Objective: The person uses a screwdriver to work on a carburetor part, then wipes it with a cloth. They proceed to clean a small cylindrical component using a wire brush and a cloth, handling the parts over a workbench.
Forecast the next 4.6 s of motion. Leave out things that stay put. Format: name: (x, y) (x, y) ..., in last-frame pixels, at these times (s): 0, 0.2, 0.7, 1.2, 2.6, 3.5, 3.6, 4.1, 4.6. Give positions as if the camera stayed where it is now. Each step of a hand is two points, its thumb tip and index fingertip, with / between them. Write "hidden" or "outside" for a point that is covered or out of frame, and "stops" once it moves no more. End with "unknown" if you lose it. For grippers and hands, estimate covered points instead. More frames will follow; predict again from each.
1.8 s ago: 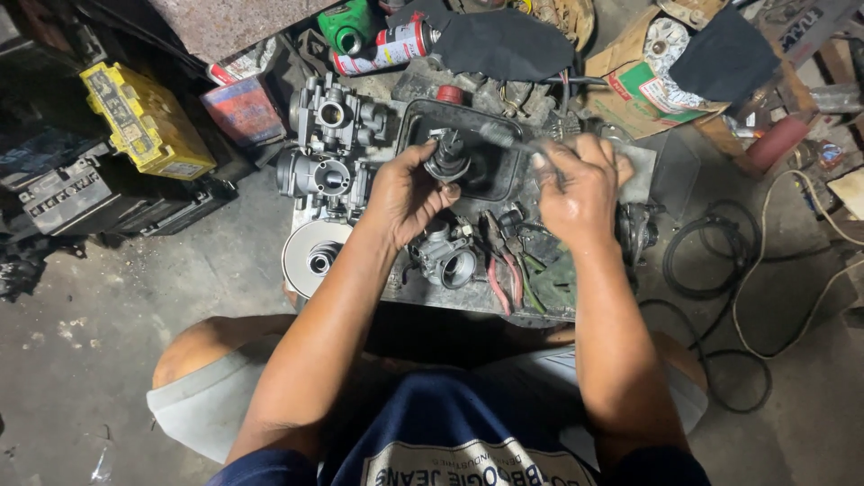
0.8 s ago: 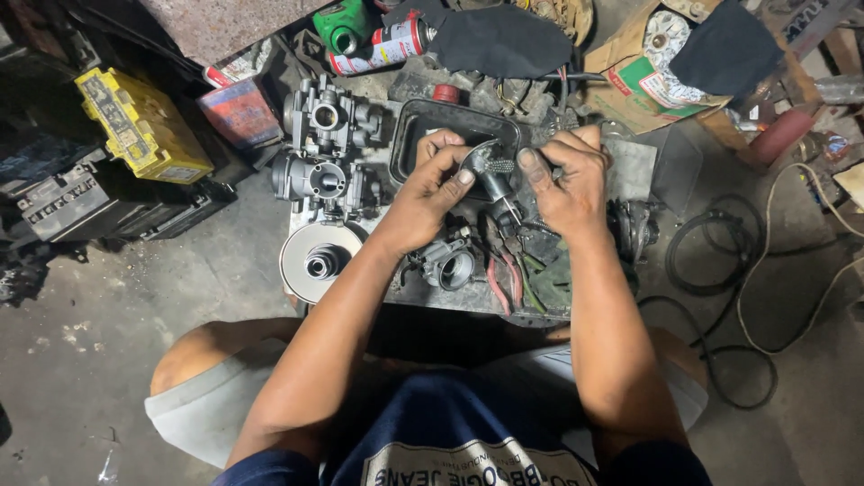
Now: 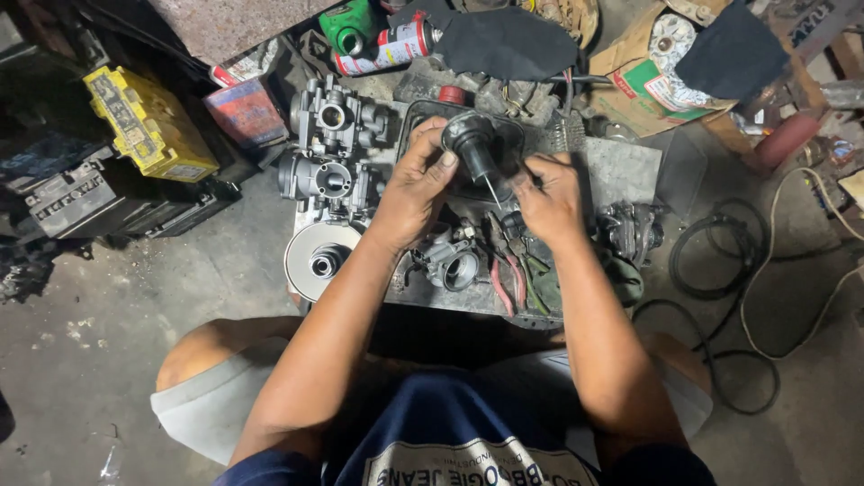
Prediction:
carburetor slide with rubber diaphragm and needle: (474, 149) (463, 140) (462, 140) (475, 148) (531, 190) (521, 198) stops
green cloth rag: (617, 279) (617, 279) (617, 279) (617, 279) (594, 275) (581, 279) stops
left hand: (454, 153)/(465, 145) (447, 150)/(457, 139) (442, 152)/(455, 137) (456, 153)/(468, 153) (510, 192)/(513, 185) (509, 202)/(501, 201) (508, 201)/(502, 199) (508, 204)/(502, 201) (508, 208)/(508, 196)
right hand: (509, 169)/(514, 191) (539, 144)/(532, 176) (516, 181)/(514, 168) (487, 197)/(487, 186) (580, 224)/(585, 220) (545, 213)/(547, 203) (537, 217)/(541, 208) (535, 217)/(546, 180) (528, 211)/(538, 183)

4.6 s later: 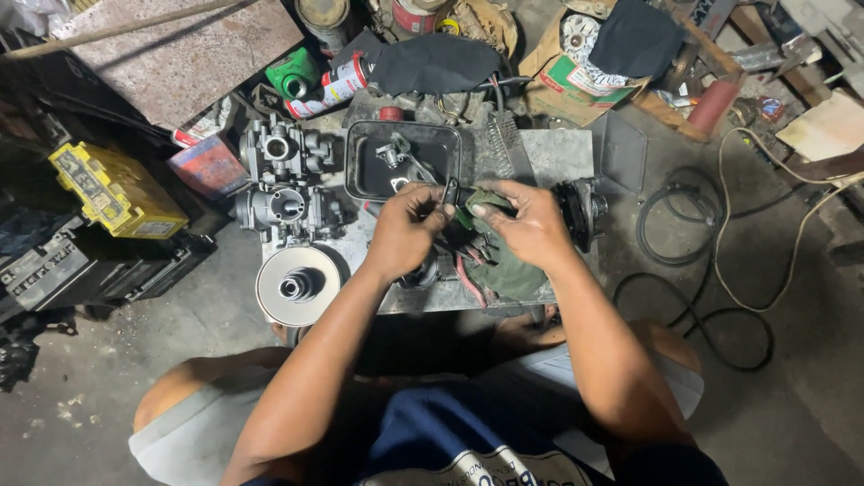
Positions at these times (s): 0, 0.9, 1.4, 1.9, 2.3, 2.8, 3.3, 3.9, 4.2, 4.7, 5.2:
carburetor slide with rubber diaphragm and needle: (456, 198) (451, 201) (456, 203) (457, 198) (462, 202) (465, 200) (475, 205) (469, 210) (457, 199) (462, 192) (467, 196)
left hand: (450, 213)/(449, 201) (454, 213)/(453, 205) (452, 202)/(455, 203) (456, 208)/(461, 210) (460, 215)/(464, 205) (469, 221)/(467, 209) (475, 225)/(480, 204) (463, 214)/(464, 204) (461, 210)/(462, 197) (459, 206)/(462, 188) (466, 214)/(470, 202)
right hand: (472, 212)/(477, 184) (474, 208)/(471, 195) (467, 219)/(467, 200) (473, 215)/(465, 188) (483, 206)/(475, 196) (478, 203)/(474, 209) (487, 186)/(476, 195) (504, 176)/(486, 169) (478, 198)/(471, 182) (467, 210)/(477, 194) (488, 187)/(475, 184)

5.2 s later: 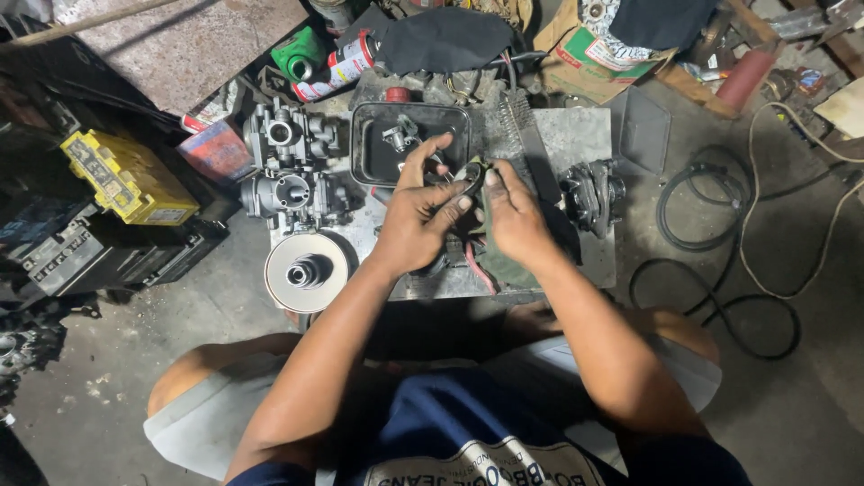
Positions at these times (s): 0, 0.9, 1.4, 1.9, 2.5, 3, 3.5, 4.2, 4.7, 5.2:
carburetor slide with rubber diaphragm and needle: (474, 181) (453, 174) (468, 181) (449, 171) (453, 171) (465, 180) (434, 161) (435, 157) (449, 172) (453, 181)
green cloth rag: (504, 257) (499, 258) (503, 256) (495, 258) (495, 260) (496, 244) (495, 242) (487, 235) (499, 231) (496, 256)
left hand: (471, 200)/(475, 187) (453, 183)/(453, 178) (470, 193)/(470, 179) (452, 181)/(451, 184) (453, 183)/(452, 175) (454, 187)/(455, 178) (439, 169)/(437, 163) (463, 181)/(440, 155) (455, 202)/(439, 171) (455, 197)/(448, 169)
right hand: (497, 171)/(483, 168) (464, 187)/(465, 165) (491, 167)/(484, 163) (462, 179)/(463, 171) (463, 178)/(466, 163) (482, 162)/(481, 166) (475, 168)/(468, 162) (478, 172)/(478, 157) (507, 149)/(512, 144) (466, 181)/(456, 174)

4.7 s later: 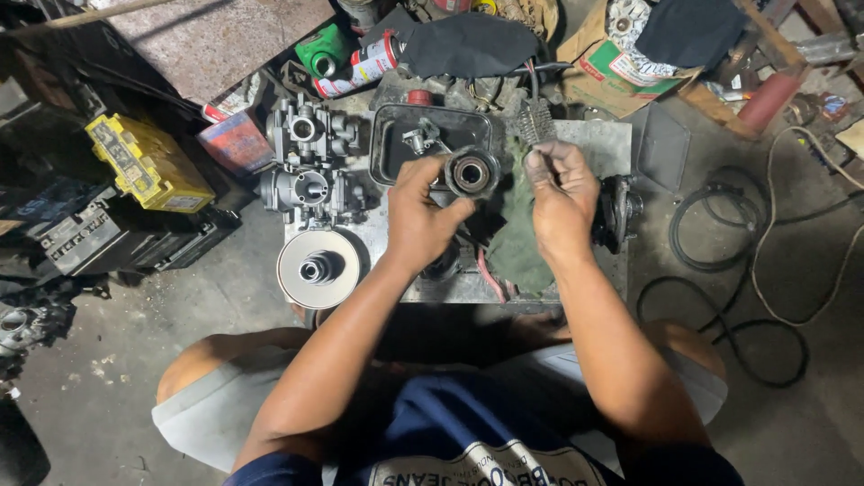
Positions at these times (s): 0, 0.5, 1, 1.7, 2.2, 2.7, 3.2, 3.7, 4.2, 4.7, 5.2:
carburetor slide with rubber diaphragm and needle: (471, 174) (474, 183) (473, 185) (478, 193) (484, 194) (469, 179) (465, 169) (484, 189) (504, 214) (510, 231) (491, 198)
green cloth rag: (516, 236) (513, 261) (508, 256) (507, 267) (517, 262) (515, 260) (524, 244) (522, 247) (526, 257) (530, 263) (527, 250)
left hand: (474, 204)/(461, 172) (475, 200)/(471, 171) (474, 200)/(468, 175) (480, 208)/(476, 187) (481, 203)/(480, 181) (466, 196)/(461, 166) (476, 196)/(473, 178) (482, 208)/(488, 191) (496, 238)/(506, 199) (493, 247)/(505, 218) (485, 219)/(492, 186)
right hand: (530, 155)/(536, 150) (489, 184)/(480, 176) (496, 187)/(494, 185) (491, 183)/(489, 181) (508, 181)/(512, 178) (505, 206)/(502, 194) (535, 169)/(536, 158) (523, 170)/(515, 170) (523, 181)/(520, 188) (514, 197)/(511, 205) (515, 178)/(524, 163)

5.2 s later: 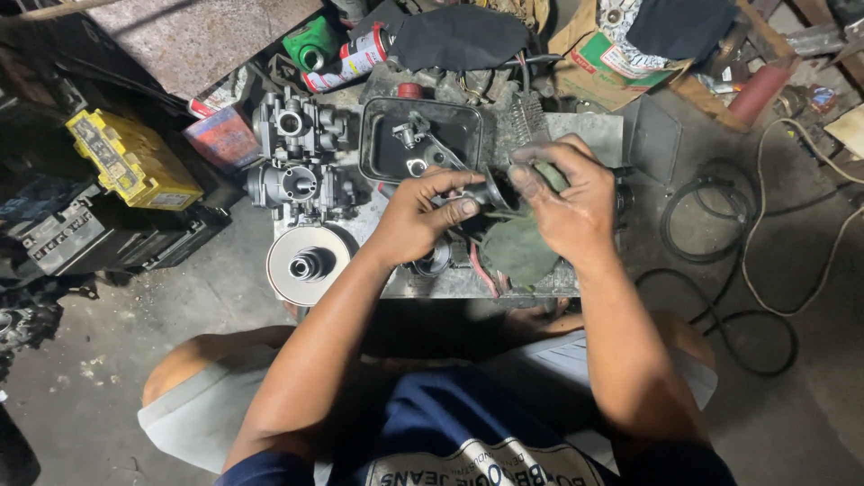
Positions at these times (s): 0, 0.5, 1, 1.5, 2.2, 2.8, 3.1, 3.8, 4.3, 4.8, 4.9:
carburetor slide with rubber diaphragm and needle: (483, 192) (479, 183) (476, 186) (481, 174) (480, 154) (471, 156) (477, 159) (471, 179) (472, 175) stops
green cloth rag: (520, 244) (513, 245) (510, 248) (519, 235) (505, 244) (501, 249) (503, 244) (506, 236) stops
left hand: (478, 213)/(484, 180) (478, 204)/(480, 171) (482, 205)/(483, 175) (481, 193)/(474, 165) (465, 173)/(472, 169) (458, 172)/(470, 166) (461, 174)/(469, 168) (479, 189)/(469, 165) (476, 188)/(469, 164) (462, 176)/(467, 177) (462, 175)/(466, 180)
right hand: (508, 171)/(516, 156) (483, 196)/(487, 157) (484, 190)/(480, 169) (547, 171)/(535, 118) (498, 164)/(504, 165) (486, 171)/(487, 175) (515, 190)/(504, 170) (498, 176)/(505, 145) (491, 168)/(513, 139) (487, 174)/(509, 156) (486, 176)/(509, 156)

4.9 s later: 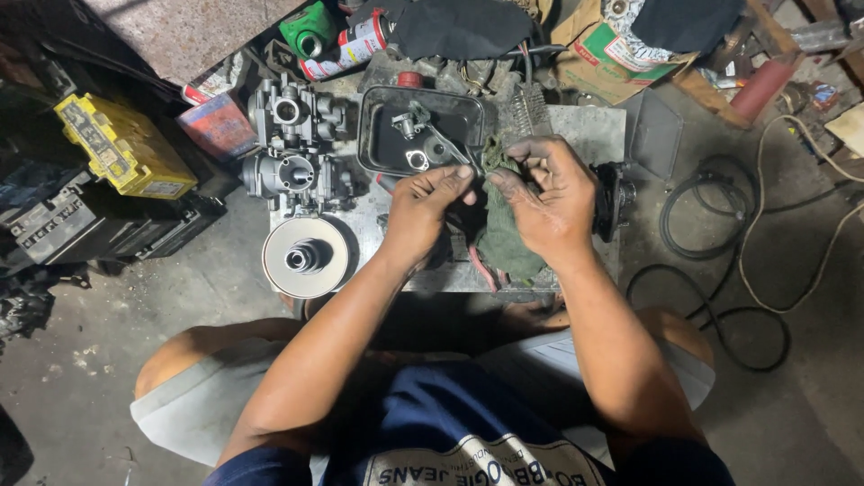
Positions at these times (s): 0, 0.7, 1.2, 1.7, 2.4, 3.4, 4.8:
green cloth rag: (505, 229) (503, 229) (488, 240) (487, 222) (486, 219) (492, 208) (512, 222)
left hand: (463, 170)/(468, 175) (459, 165)/(467, 174) (450, 154)/(457, 173) (447, 153)/(456, 175) (441, 150)/(470, 172) (476, 180)/(458, 160) (475, 184)/(465, 167)
right hand: (488, 171)/(512, 151) (496, 160)/(504, 149) (476, 184)/(472, 177) (480, 178)/(475, 166) (489, 178)/(487, 167) (490, 178)/(483, 167) (531, 155)/(523, 146)

